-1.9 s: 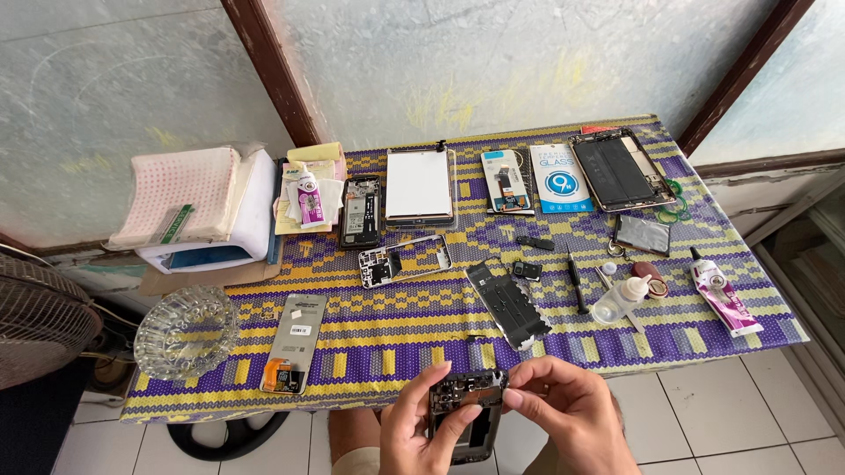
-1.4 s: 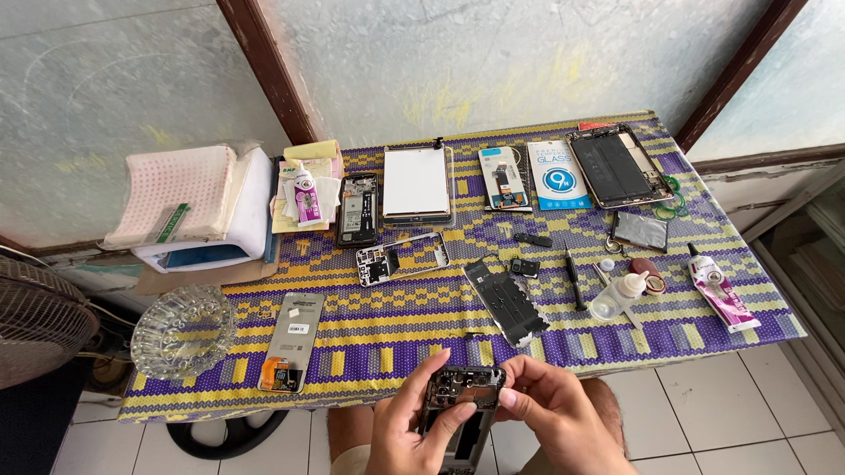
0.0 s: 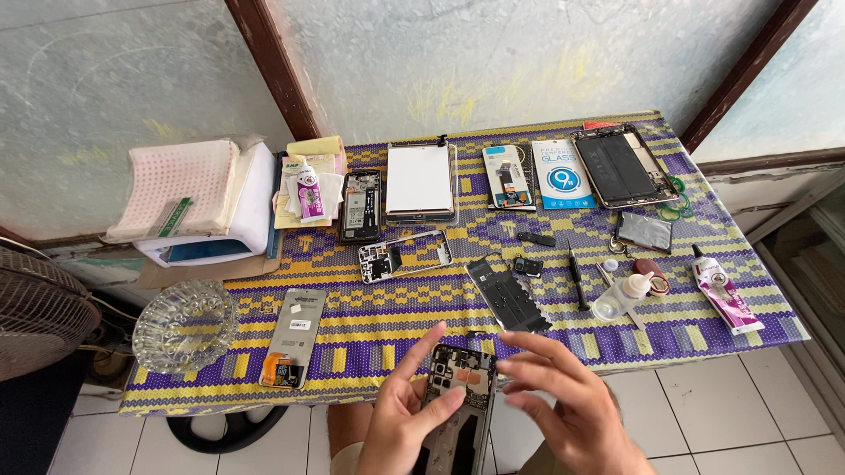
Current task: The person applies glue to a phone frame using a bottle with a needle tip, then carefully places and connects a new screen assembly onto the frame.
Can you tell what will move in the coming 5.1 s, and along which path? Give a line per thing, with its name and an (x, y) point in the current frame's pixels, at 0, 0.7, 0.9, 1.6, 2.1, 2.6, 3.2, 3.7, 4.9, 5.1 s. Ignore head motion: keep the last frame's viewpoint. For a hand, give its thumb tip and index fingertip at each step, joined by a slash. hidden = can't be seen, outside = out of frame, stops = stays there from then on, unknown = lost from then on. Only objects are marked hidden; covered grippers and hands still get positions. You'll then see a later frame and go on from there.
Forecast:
black opened smartphone frame: (457, 414) (447, 430) (443, 431) (419, 332) (444, 308) (446, 308) (447, 309) (447, 310) stops
left hand: (462, 398)/(443, 330) (449, 396)/(467, 353) (408, 363)/(466, 352) (478, 361)/(420, 314) (483, 341)/(413, 283) (483, 340)/(414, 285) (481, 342)/(422, 288) (482, 342)/(418, 286) (481, 347)/(419, 287) (481, 349)/(421, 291)
right hand: (509, 403)/(499, 372) (535, 428)/(507, 411) (522, 414)/(507, 399) (488, 399)/(474, 395) (490, 375)/(499, 389) (496, 375)/(506, 386) (496, 376)/(506, 387) (497, 377)/(507, 386) (497, 383)/(504, 392) (496, 385)/(500, 393)

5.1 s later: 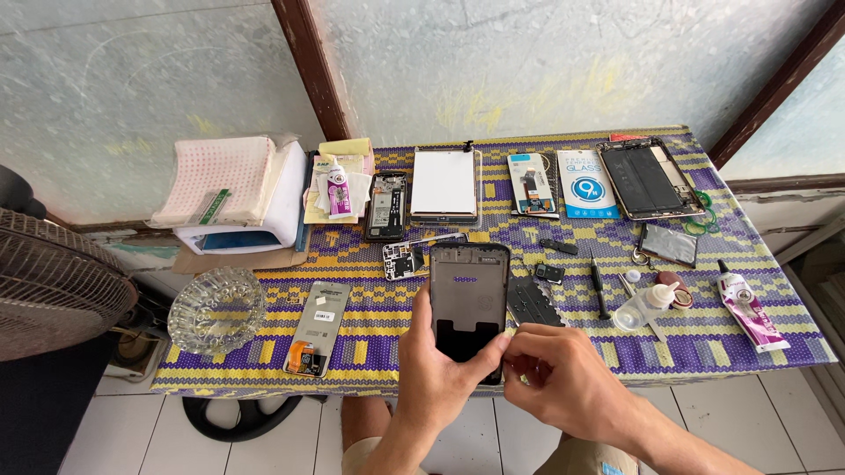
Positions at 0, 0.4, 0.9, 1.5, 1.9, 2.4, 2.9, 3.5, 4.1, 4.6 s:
black opened smartphone frame: (469, 309) (474, 313) (469, 316) (463, 320) (437, 316) (396, 332) (398, 337) (385, 353) (379, 359) (381, 366)
left hand: (506, 343)/(450, 285) (511, 348)/(451, 283) (508, 350)/(460, 291) (505, 351)/(435, 294) (485, 348)/(437, 296) (434, 370)/(395, 278) (441, 371)/(394, 269) (416, 384)/(379, 304) (413, 382)/(379, 312) (418, 392)/(385, 322)
right hand: (518, 381)/(522, 388) (524, 386)/(534, 395) (512, 383)/(520, 395) (515, 379)/(526, 388) (506, 380)/(488, 364) (480, 381)/(479, 377) (478, 380)/(482, 379) (472, 389)/(465, 392) (471, 397)/(455, 398) (455, 401)/(448, 402)

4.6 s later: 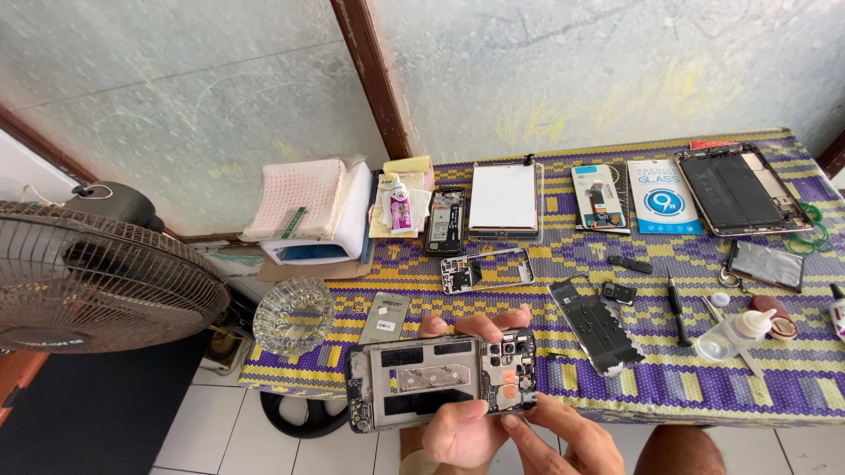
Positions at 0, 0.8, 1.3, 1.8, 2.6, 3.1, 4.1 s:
black opened smartphone frame: (441, 380) (456, 378) (458, 435) (456, 409) (456, 387) (455, 389) (463, 399)
left hand: (476, 409)/(445, 338) (484, 382)/(452, 335) (426, 444)/(456, 418) (492, 428)/(461, 377) (501, 390)/(460, 375) (503, 404)/(460, 373) (509, 401)/(470, 382)
right hand: (514, 421)/(507, 422) (533, 415)/(539, 416) (545, 443)/(556, 420) unknown

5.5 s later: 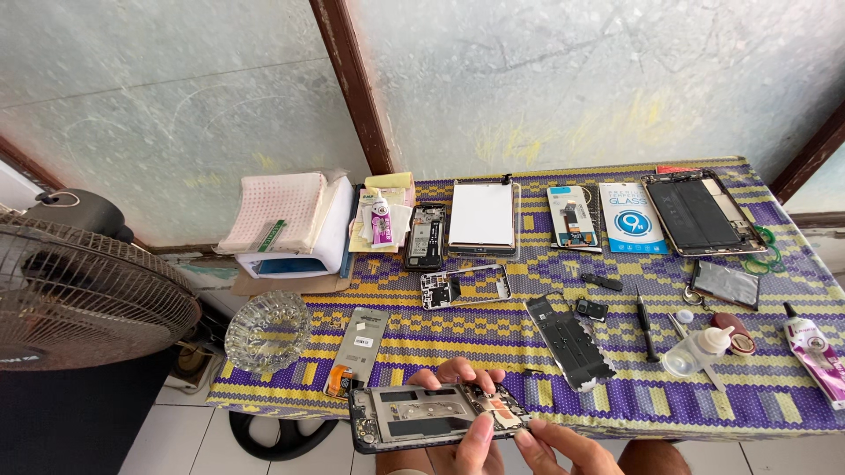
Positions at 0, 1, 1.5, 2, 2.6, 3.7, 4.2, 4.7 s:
black opened smartphone frame: (437, 414) (437, 429) (432, 434) (432, 429) (463, 357) (482, 343) stops
left hand: (485, 415)/(441, 395) outside/(471, 387) (499, 469)/(464, 387) (503, 465)/(466, 386) (522, 397)/(487, 355) (508, 375)/(484, 340) stops
right hand: (517, 456)/(534, 431) (526, 461)/(533, 445) (522, 463)/(530, 449) unknown

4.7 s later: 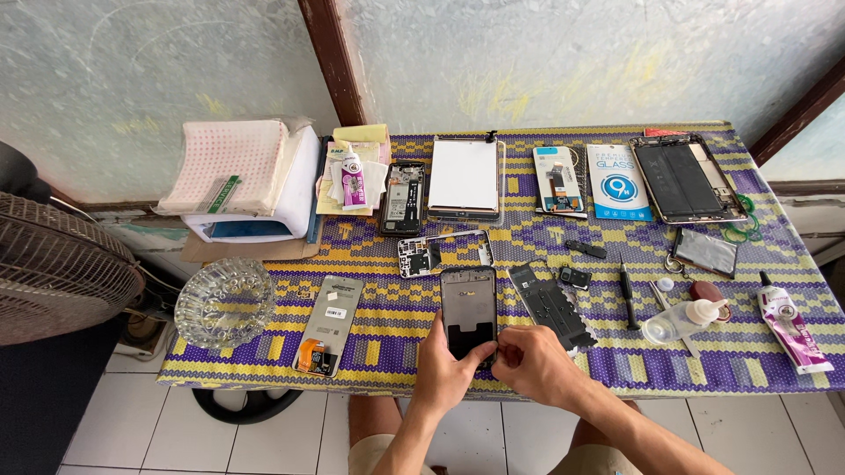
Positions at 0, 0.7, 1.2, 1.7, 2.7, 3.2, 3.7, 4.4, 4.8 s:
black opened smartphone frame: (469, 315) (468, 314) (468, 315) (466, 317) (511, 407) (501, 395) stops
left hand: (495, 347)/(467, 317) (495, 351)/(472, 311) (494, 348)/(468, 316) (493, 352)/(471, 313) (494, 384)/(498, 383) (532, 386)/(515, 333) (531, 379)/(532, 373) (535, 377)/(534, 372) (537, 379)/(536, 373)
right hand: (507, 364)/(521, 369) (503, 365)/(513, 373) (504, 364)/(518, 371) (502, 364)/(508, 371) (526, 402)/(533, 325) (526, 400)/(551, 325) stops

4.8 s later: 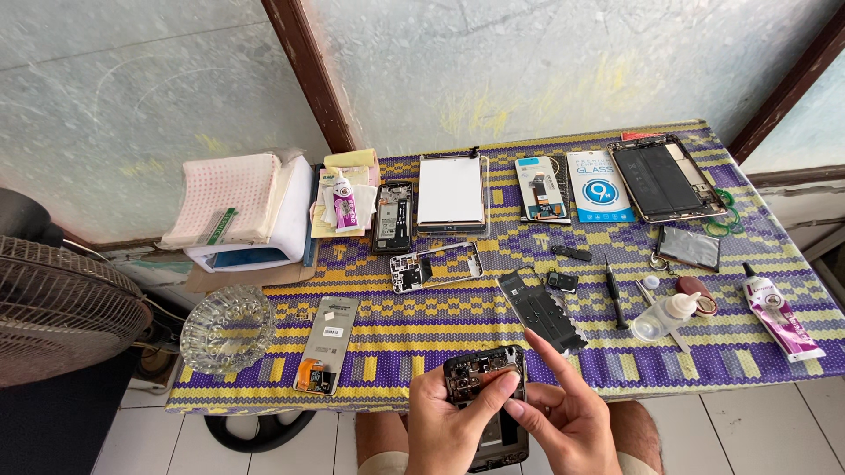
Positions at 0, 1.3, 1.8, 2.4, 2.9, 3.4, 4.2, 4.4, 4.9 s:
black opened smartphone frame: (486, 406) (490, 407) (489, 403) (486, 398) (486, 401) (483, 376) (454, 377) stops

